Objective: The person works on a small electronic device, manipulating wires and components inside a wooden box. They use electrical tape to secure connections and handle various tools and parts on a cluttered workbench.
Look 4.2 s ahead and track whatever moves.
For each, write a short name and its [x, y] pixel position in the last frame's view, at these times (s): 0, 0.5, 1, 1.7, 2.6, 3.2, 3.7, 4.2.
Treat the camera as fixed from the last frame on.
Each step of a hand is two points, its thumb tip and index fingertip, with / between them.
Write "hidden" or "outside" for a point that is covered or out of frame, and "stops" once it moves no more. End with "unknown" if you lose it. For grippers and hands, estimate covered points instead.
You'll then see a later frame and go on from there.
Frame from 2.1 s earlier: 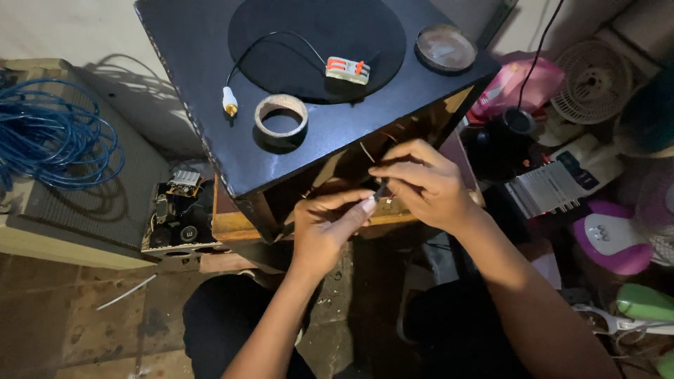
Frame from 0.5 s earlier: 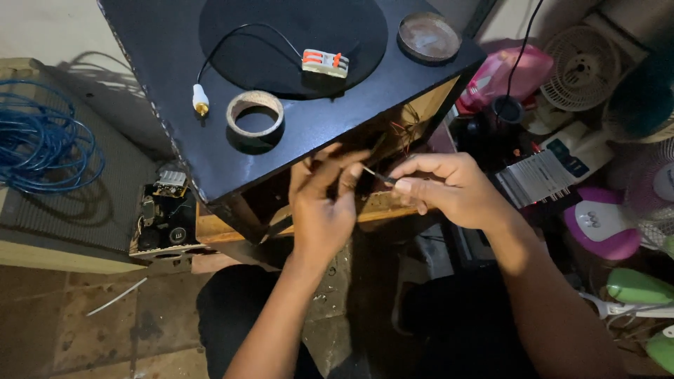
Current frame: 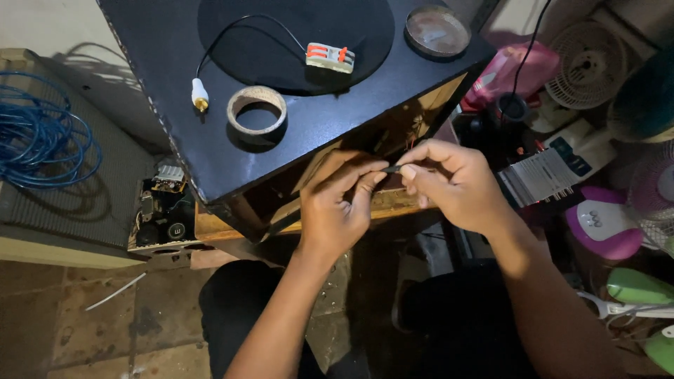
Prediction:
left hand: [381, 166]/[389, 163] [366, 162]/[385, 168] [377, 168]/[383, 160] [382, 181]/[383, 180] [385, 176]/[384, 179] [386, 176]/[388, 174] [382, 174]/[382, 179] [374, 181]/[383, 172]
right hand: [411, 173]/[400, 167] [408, 178]/[396, 184] [403, 169]/[393, 168] [397, 170]/[391, 175] [401, 168]/[389, 172] [403, 166]/[395, 168] [396, 169]/[391, 176] [401, 167]/[389, 171]

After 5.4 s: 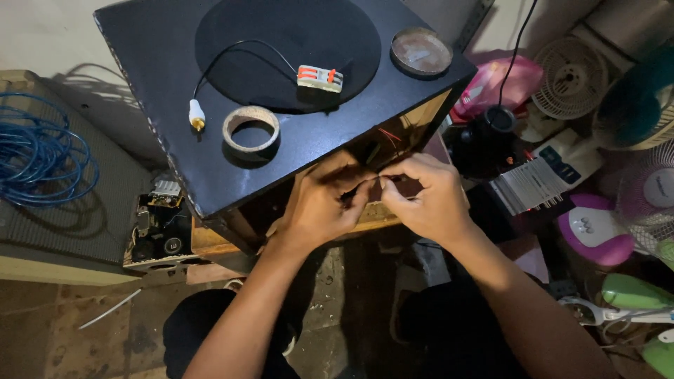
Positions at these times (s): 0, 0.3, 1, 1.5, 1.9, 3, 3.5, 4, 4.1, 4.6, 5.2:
thin wire with black-taped end and small white connector: [378, 177] [376, 176] [373, 178] [367, 182] [370, 190] [370, 191] [368, 180] [359, 195] [367, 204] [362, 249] [349, 180]
left hand: [369, 179]/[377, 177] [365, 177]/[369, 170] [363, 185]/[367, 182] [360, 192]/[348, 195] [349, 197]/[358, 193] [346, 192]/[362, 190] [354, 181]/[365, 180] [349, 195]/[359, 183] [346, 228]/[362, 200] [357, 272]/[354, 256] [352, 195]/[353, 190]
right hand: [383, 178]/[378, 171] [390, 174]/[380, 171] [381, 183]/[373, 174] [374, 179]/[366, 177] [379, 190]/[369, 189] [383, 193]/[372, 181] [375, 180]/[366, 181] [371, 196]/[364, 194] [369, 220]/[367, 220] [379, 254]/[364, 242] [354, 186]/[349, 181]

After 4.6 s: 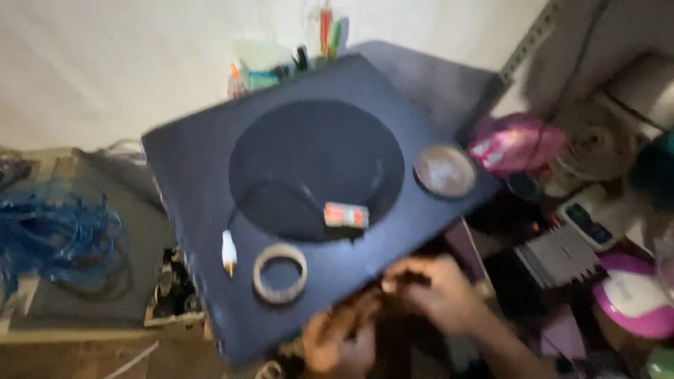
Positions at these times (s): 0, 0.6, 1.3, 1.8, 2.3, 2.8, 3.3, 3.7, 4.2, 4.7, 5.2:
thin wire with black-taped end and small white connector: [380, 286] [371, 226] [375, 231] [378, 228] [387, 228] [389, 232] [384, 236] [379, 236] [380, 236] [380, 234] [382, 230]
left hand: [375, 308]/[373, 292] [373, 238]/[374, 234] [375, 237]/[374, 224] [378, 244]/[376, 225] [388, 243]/[383, 227] [387, 240]/[385, 221] [380, 224]/[383, 222] [377, 224]/[384, 230] [373, 224]/[378, 227] [372, 224]/[379, 228] [369, 218]/[377, 225]
right hand: [395, 292]/[382, 281] [375, 231]/[371, 227] [383, 230]/[375, 223] [388, 229]/[383, 223] [393, 227]/[388, 219] [393, 229]/[387, 222] [392, 233]/[386, 226] [388, 233]/[385, 232] [389, 239]/[387, 239] [388, 239]/[384, 228] [391, 229]/[391, 220]

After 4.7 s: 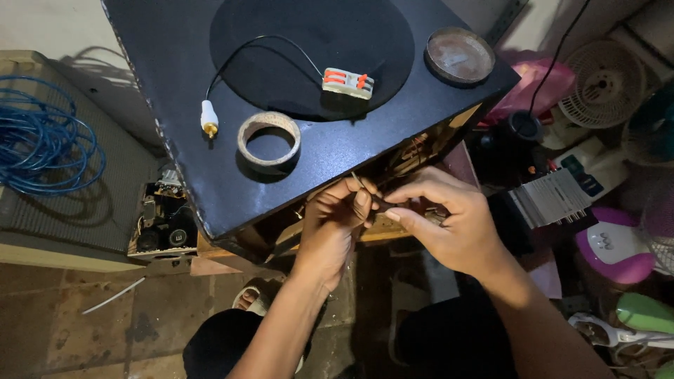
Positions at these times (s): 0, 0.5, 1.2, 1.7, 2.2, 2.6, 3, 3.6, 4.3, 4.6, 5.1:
thin wire with black-taped end and small white connector: [380, 202] [383, 197] [416, 187] [415, 185] [411, 181] [406, 180] [403, 193] [396, 203] [393, 202] [393, 203] [397, 184]
left hand: [370, 189]/[378, 192] [366, 182]/[376, 189] [406, 186]/[414, 183] [404, 190]/[411, 184] [405, 187]/[409, 182] [399, 180]/[401, 182] [386, 193]/[388, 195] [364, 203]/[396, 194] [367, 215]/[383, 205] [370, 201]/[395, 195] [381, 185]/[378, 192]
right hand: [391, 209]/[386, 196] [395, 196]/[396, 186] [432, 187]/[421, 175] [433, 178]/[421, 176] [426, 172]/[415, 174] [414, 179]/[410, 176] [410, 187]/[406, 189] [410, 204]/[402, 202] [404, 200]/[395, 191] [406, 204]/[397, 203] [416, 183]/[407, 181]

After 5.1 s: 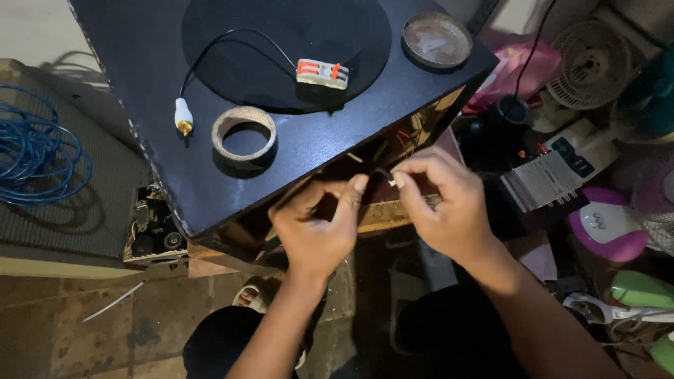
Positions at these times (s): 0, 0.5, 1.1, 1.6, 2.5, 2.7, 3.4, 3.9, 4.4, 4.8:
thin wire with black-taped end and small white connector: [381, 174] [379, 196] [380, 195] [376, 196] [370, 192] [368, 194] [365, 195] [372, 200] [374, 201] [374, 206]
left hand: [365, 176]/[362, 183] [369, 189]/[373, 208] [370, 188]/[372, 196] [371, 186]/[371, 199] [367, 188]/[362, 199] [364, 193]/[362, 200] [359, 187]/[360, 196] [372, 190]/[369, 191] [368, 192]/[375, 187] [371, 189]/[381, 195]
right hand: [401, 172]/[392, 171] [389, 190]/[384, 194] [396, 195]/[387, 198] [392, 189]/[383, 194] [381, 196]/[376, 186] [378, 194]/[371, 185] [375, 195]/[367, 180] [374, 195]/[371, 200] [380, 202]/[376, 204] [376, 207]/[381, 204]

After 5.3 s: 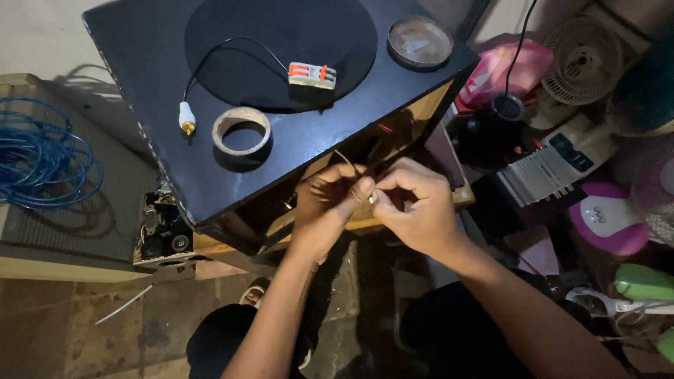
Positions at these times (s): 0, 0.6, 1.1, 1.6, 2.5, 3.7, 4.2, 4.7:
thin wire with black-taped end and small white connector: [372, 194] [365, 194] [366, 181] [396, 166] [383, 165] [374, 157] stops
left hand: [368, 175]/[368, 172] [366, 181]/[368, 175] [351, 170]/[357, 188] [381, 178]/[389, 166] [385, 176]/[385, 169] [368, 161]/[373, 164] stops
right hand: [377, 188]/[371, 189] [374, 195]/[373, 199] [380, 184]/[378, 174] [402, 157]/[394, 152] [388, 148]/[382, 152] [382, 162]/[383, 158] [389, 164]/[381, 159] [381, 161]/[375, 151]

